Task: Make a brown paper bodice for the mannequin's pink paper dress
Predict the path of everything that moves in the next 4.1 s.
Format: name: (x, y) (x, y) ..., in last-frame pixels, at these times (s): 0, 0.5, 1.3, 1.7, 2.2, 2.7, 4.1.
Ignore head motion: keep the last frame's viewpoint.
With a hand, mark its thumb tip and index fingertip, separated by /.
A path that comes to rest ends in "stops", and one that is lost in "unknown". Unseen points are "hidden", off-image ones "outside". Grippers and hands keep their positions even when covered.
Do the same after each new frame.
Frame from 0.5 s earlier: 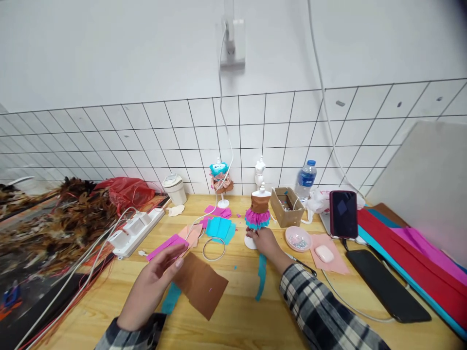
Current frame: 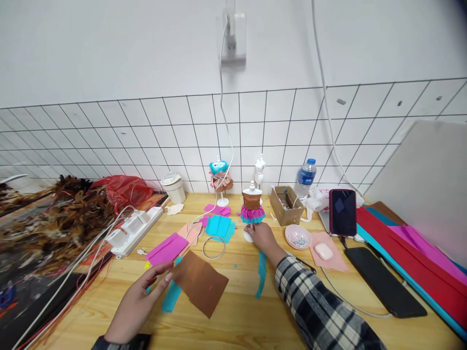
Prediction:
light pink paper sheet: (190, 233) (190, 233) (173, 230) (246, 292) (259, 311) (261, 310) (239, 308)
brown paper sheet: (200, 283) (200, 283) (200, 283) (200, 283) (200, 283) (181, 266) (178, 240)
left hand: (173, 275)/(174, 267) (178, 266)/(181, 262) (158, 230)/(159, 229) (249, 318)/(255, 317) outside/(267, 323) (165, 277)/(169, 270) (214, 302)/(219, 305)
right hand: (247, 229)/(249, 227) (277, 263)/(272, 263) (287, 274)/(279, 270) (280, 276)/(278, 283) (273, 311)/(262, 301) (279, 300)/(270, 297) (265, 289)/(260, 287)

